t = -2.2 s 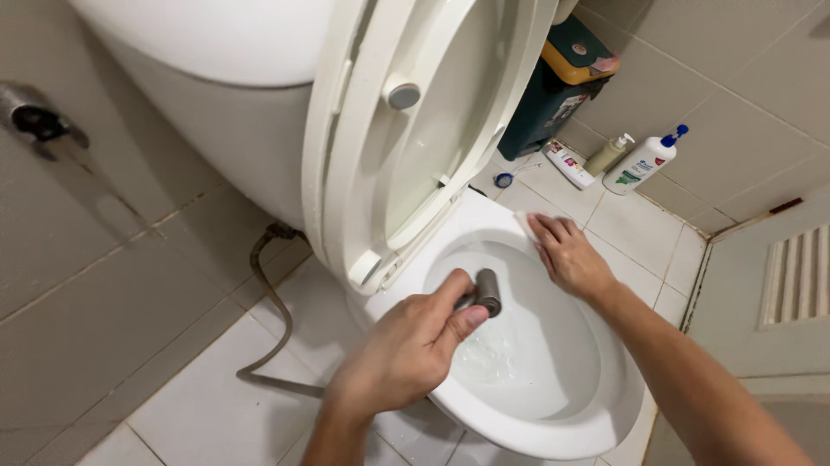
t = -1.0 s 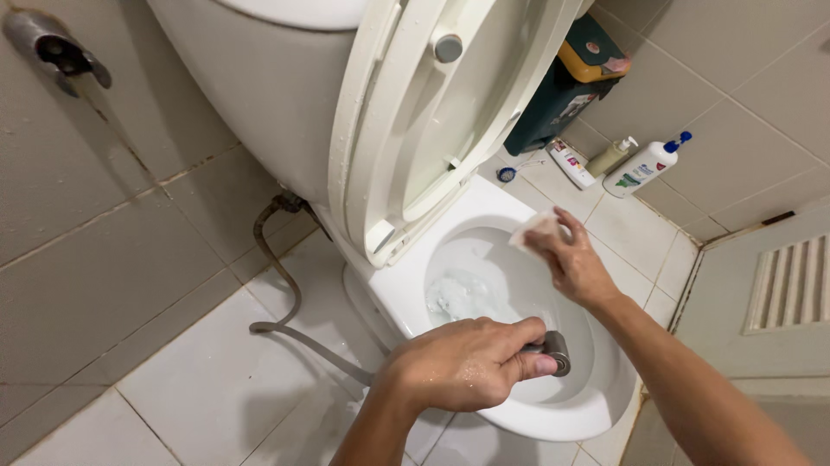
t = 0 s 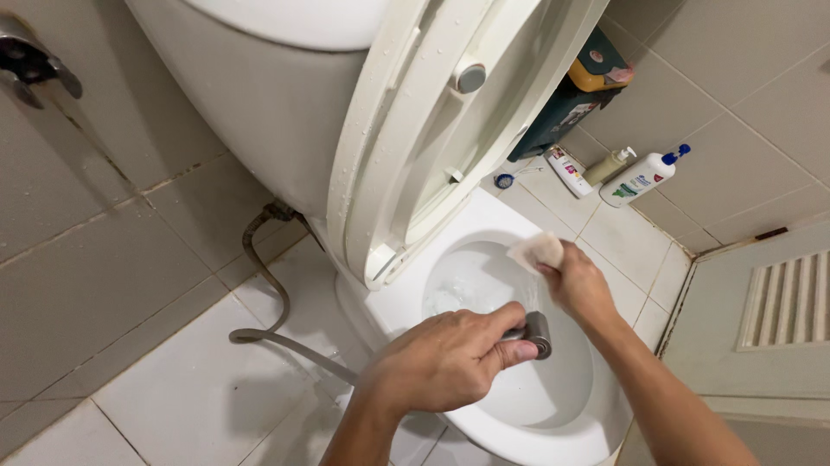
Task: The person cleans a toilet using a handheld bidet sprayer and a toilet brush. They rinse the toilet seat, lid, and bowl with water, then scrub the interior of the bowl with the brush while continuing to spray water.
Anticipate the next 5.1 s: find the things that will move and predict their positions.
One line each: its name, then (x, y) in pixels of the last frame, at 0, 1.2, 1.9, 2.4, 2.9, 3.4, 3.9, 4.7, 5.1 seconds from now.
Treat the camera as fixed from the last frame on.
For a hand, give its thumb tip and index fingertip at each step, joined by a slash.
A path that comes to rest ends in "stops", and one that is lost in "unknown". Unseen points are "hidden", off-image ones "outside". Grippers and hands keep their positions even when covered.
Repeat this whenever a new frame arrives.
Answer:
metal bidet sprayer with hose: (534, 335) (578, 403) (587, 448) outside outside (538, 457) (406, 363) (421, 314) (463, 298)
beige cleaning sponge: (536, 252) (556, 272) (602, 419) (633, 425) (616, 433) (526, 408) (445, 386) (432, 243) (518, 269)
left hand: (529, 349)/(504, 346) (581, 417)/(549, 406) (589, 459)/(548, 447) outside outside (537, 463)/(503, 453) (400, 370)/(387, 361) (417, 322)/(425, 262) (457, 306)/(443, 290)
right hand: (537, 264)/(557, 239) (560, 290)/(565, 256) (600, 408)/(586, 398) (676, 404)/(630, 392) outside/(638, 432) (500, 450)/(517, 427) (426, 410)/(456, 375) (378, 265)/(424, 235) (440, 236)/(467, 206)

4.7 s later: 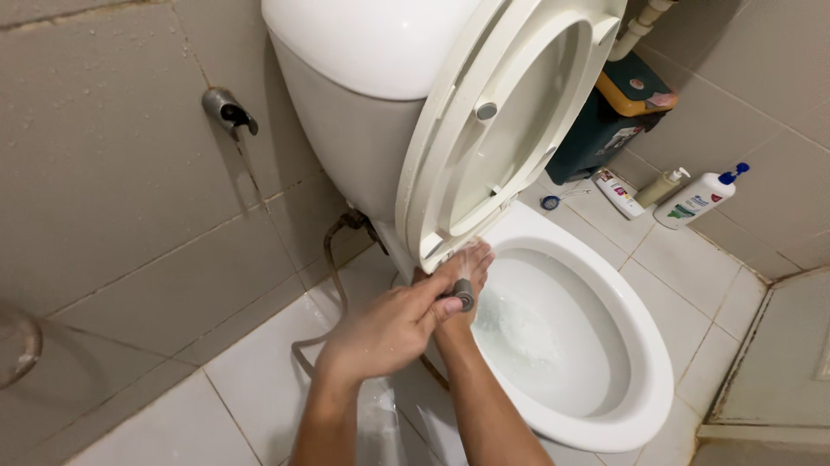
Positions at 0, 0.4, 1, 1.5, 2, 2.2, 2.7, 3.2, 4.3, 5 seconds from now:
metal bidet sprayer with hose: (462, 294) (496, 284) (554, 287) (626, 341) (655, 449) outside outside (446, 398) (377, 310) (343, 253)
beige cleaning sponge: (472, 251) (552, 276) (640, 304) (629, 318) hidden hidden hidden (465, 360) (377, 259) (426, 251)
left hand: (459, 298)/(465, 255) (490, 289)/(480, 280) (546, 298)/(528, 300) (624, 345)/(600, 349) (651, 450)/(621, 446) outside outside (441, 412)/(436, 390) (338, 330)/(365, 314) (319, 260)/(334, 244)
right hand: (426, 270)/(465, 244) (481, 250)/(504, 223) (635, 313)/(649, 305) (627, 309)/(639, 301) (660, 363)/(655, 365) (687, 444)/(669, 431) (620, 453)/(591, 428) (489, 353)/(478, 329) (402, 259)/(373, 252) (430, 233)/(426, 229)

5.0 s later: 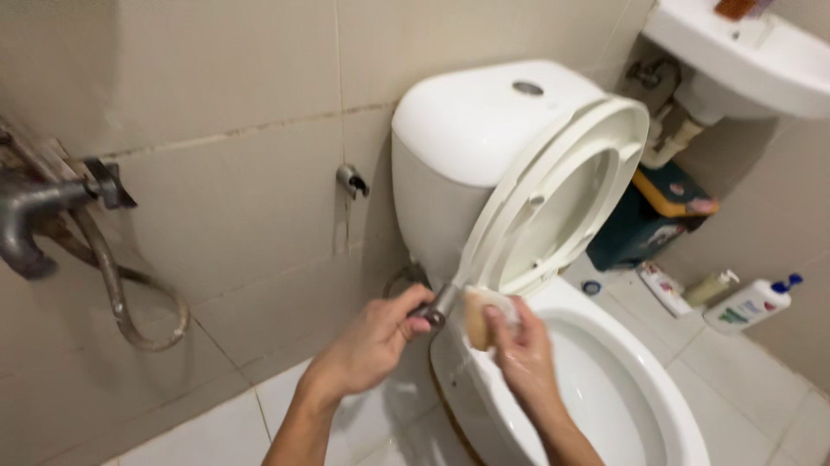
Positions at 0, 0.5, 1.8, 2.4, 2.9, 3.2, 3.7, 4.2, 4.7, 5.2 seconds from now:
metal bidet sprayer with hose: (440, 306) (537, 326) (683, 451) outside outside outside outside outside (697, 351) (579, 224)
beige cleaning sponge: (486, 315) hidden (691, 411) outside outside outside outside outside outside outside
left hand: (426, 308)/(434, 300) (525, 338)/(523, 332) (663, 460)/(660, 457) outside outside outside outside outside (742, 375)/(664, 343) (623, 242)/(564, 239)

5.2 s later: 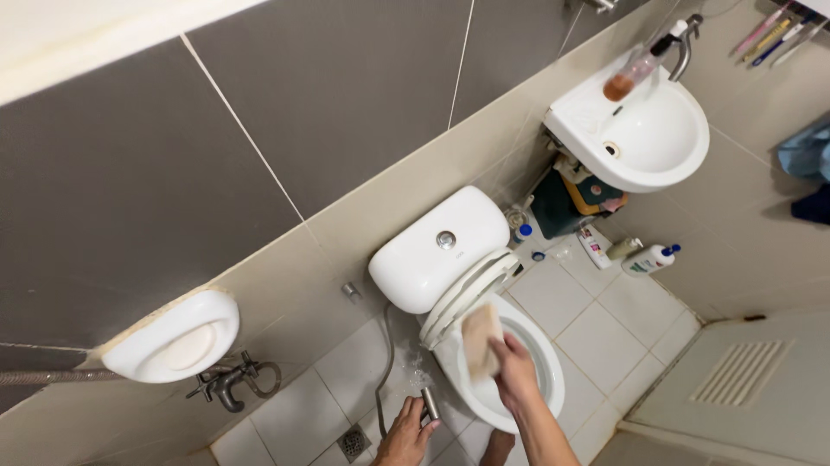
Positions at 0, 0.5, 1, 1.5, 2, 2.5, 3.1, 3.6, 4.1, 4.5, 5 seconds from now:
metal bidet sprayer with hose: (428, 405) (464, 405) (555, 313) (478, 407) (507, 415) (496, 366) (467, 387) (459, 410) (469, 419) (466, 415) (467, 412)
beige cleaning sponge: (481, 340) (461, 229) (461, 229) (461, 229) (461, 229) (461, 229) (461, 229) hidden hidden hidden hidden
blue and white toilet brush: (545, 252) (545, 252) (545, 252) (545, 252) (594, 366) (549, 461) (488, 404) (493, 378) (496, 360) (499, 361) (506, 363)
left hand: (435, 422)/(424, 407) (494, 391)/(480, 373) (560, 319)/(548, 317) (549, 368)/(553, 379) (512, 413)/(499, 405) (498, 374)/(489, 370) (469, 392)/(464, 392) (458, 419)/(457, 411) (463, 426)/(467, 418) (462, 421)/(465, 413) (460, 417)/(462, 412)
right hand: (495, 344)/(492, 336) (489, 291)/(483, 288) (578, 331)/(579, 316) (592, 285)/(586, 261) (597, 373)/(598, 362) (551, 465)/(554, 462) (487, 402)/(480, 403) (487, 379)/(482, 383) (491, 369)/(488, 372) stops

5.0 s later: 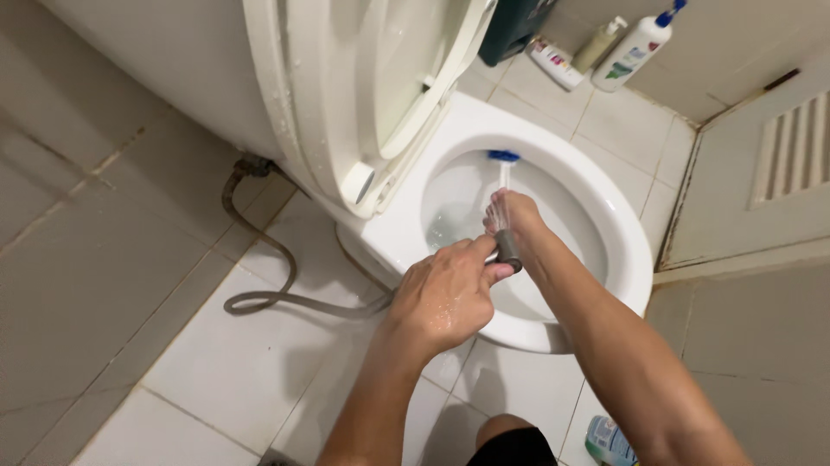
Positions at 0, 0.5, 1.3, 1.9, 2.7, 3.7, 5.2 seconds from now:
metal bidet sprayer with hose: (506, 251) (510, 246) (509, 255) (524, 258) (509, 224) (438, 224) (455, 219)
blue and white toilet brush: (502, 185) (496, 180) (529, 188) (517, 186) (524, 190) (484, 211) (477, 232)
left hand: (494, 270)/(490, 260) (508, 262)/(490, 257) (509, 269)/(486, 272) (523, 276)/(508, 272) (510, 235)/(500, 216) (435, 230)/(427, 236) (448, 231)/(440, 234)
right hand: (485, 191)/(483, 195) (495, 188)/(493, 191) (528, 186)/(531, 187) (524, 197)/(524, 198) (528, 198)/(523, 202) (477, 218)/(472, 228) (460, 249)/(466, 267)

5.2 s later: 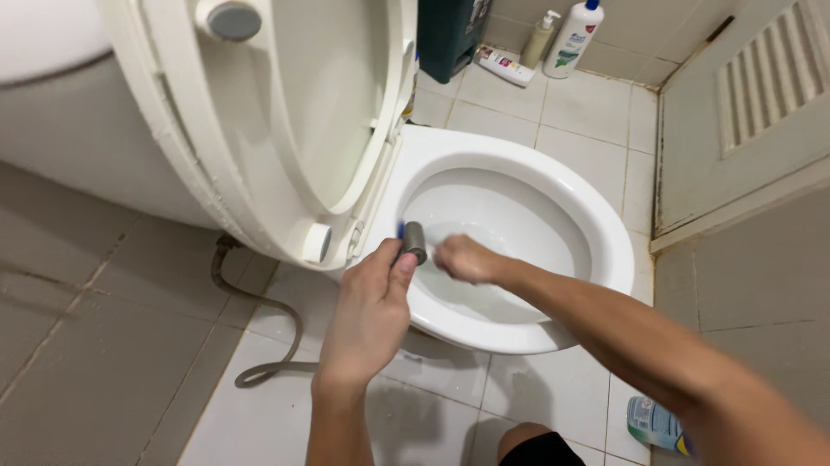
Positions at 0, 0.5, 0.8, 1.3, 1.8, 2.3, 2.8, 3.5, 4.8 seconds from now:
metal bidet sprayer with hose: (412, 243) (416, 249) (414, 250) (456, 277) (458, 284) (438, 273) (446, 263) (482, 287) (465, 280)
blue and white toilet brush: (432, 250) (457, 292) (449, 278) (510, 229) (528, 273) (522, 266) (447, 266) (478, 219) (529, 226)
left hand: (407, 257)/(405, 260) (414, 256)/(408, 272) (411, 257)/(408, 271) (446, 275)/(447, 296) (448, 274)/(434, 317) (431, 266)/(429, 300) (436, 259)/(432, 286) (473, 281)/(453, 312) (456, 281)/(441, 306)
right hand: (442, 260)/(454, 274) (464, 290)/(482, 291) (468, 281)/(487, 277) (489, 272)/(506, 260) (523, 275)/(543, 259) (521, 278)/(537, 258) (464, 284)/(474, 299) (473, 214)/(474, 215) (517, 231)/(515, 229)

